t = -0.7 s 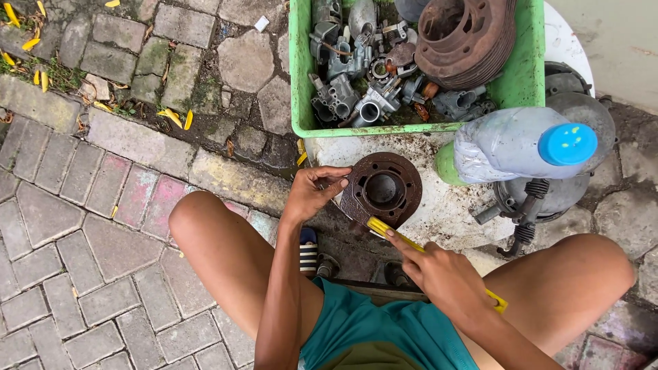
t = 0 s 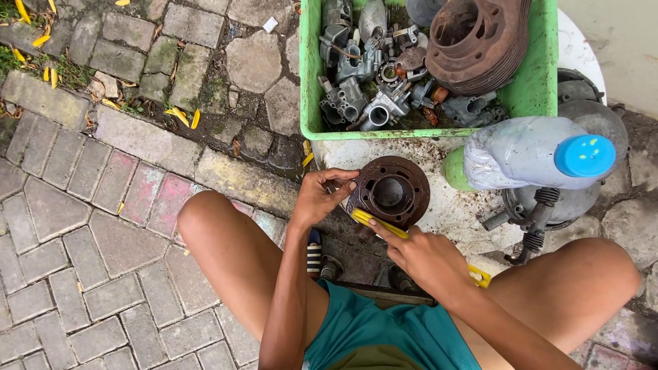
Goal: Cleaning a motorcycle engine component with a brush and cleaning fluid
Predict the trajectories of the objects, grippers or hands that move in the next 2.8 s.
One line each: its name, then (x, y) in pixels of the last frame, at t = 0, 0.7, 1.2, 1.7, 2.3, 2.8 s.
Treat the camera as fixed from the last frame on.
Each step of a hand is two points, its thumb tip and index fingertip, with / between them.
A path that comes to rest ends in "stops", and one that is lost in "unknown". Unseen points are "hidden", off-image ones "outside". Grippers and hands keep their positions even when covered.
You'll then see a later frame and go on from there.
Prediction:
yellow-handled scrub brush: (422, 248) (450, 259) (429, 276) (421, 276) (402, 250) (407, 248)
right hand: (392, 249)/(382, 235) (420, 260)/(400, 233) (397, 269)/(388, 233) (391, 270)/(382, 234) (372, 243)/(364, 212) (378, 244)/(363, 214)

